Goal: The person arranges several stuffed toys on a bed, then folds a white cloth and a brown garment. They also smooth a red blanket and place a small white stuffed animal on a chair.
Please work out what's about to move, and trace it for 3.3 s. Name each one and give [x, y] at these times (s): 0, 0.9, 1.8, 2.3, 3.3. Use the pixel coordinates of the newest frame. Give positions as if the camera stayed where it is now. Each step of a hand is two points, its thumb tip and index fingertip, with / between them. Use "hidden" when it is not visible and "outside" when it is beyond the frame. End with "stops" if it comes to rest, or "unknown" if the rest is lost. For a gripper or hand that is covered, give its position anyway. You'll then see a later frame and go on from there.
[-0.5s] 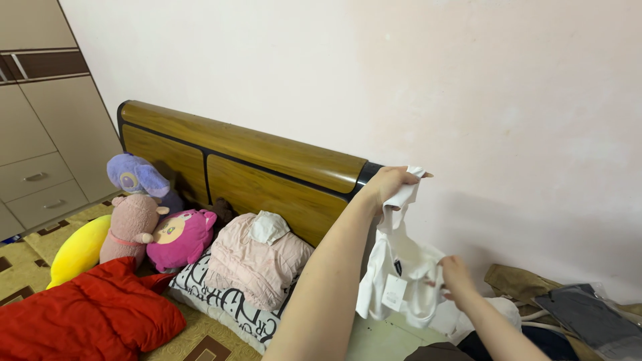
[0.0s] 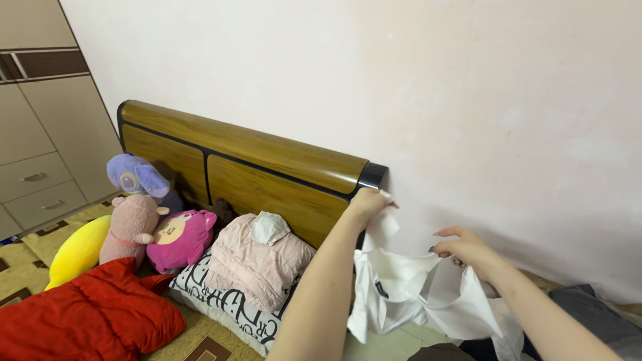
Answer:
white garment with tag: [411, 289] [426, 289] [422, 284] [421, 286] [407, 270]
left hand: [391, 199]/[393, 198] [371, 212]/[370, 210] [385, 254]/[367, 241] [379, 238]/[376, 230] [408, 214]/[419, 226]
right hand: [438, 250]/[442, 237] [470, 285]/[464, 262] [487, 231]/[507, 246] [472, 275]/[474, 274] [428, 245]/[430, 233]

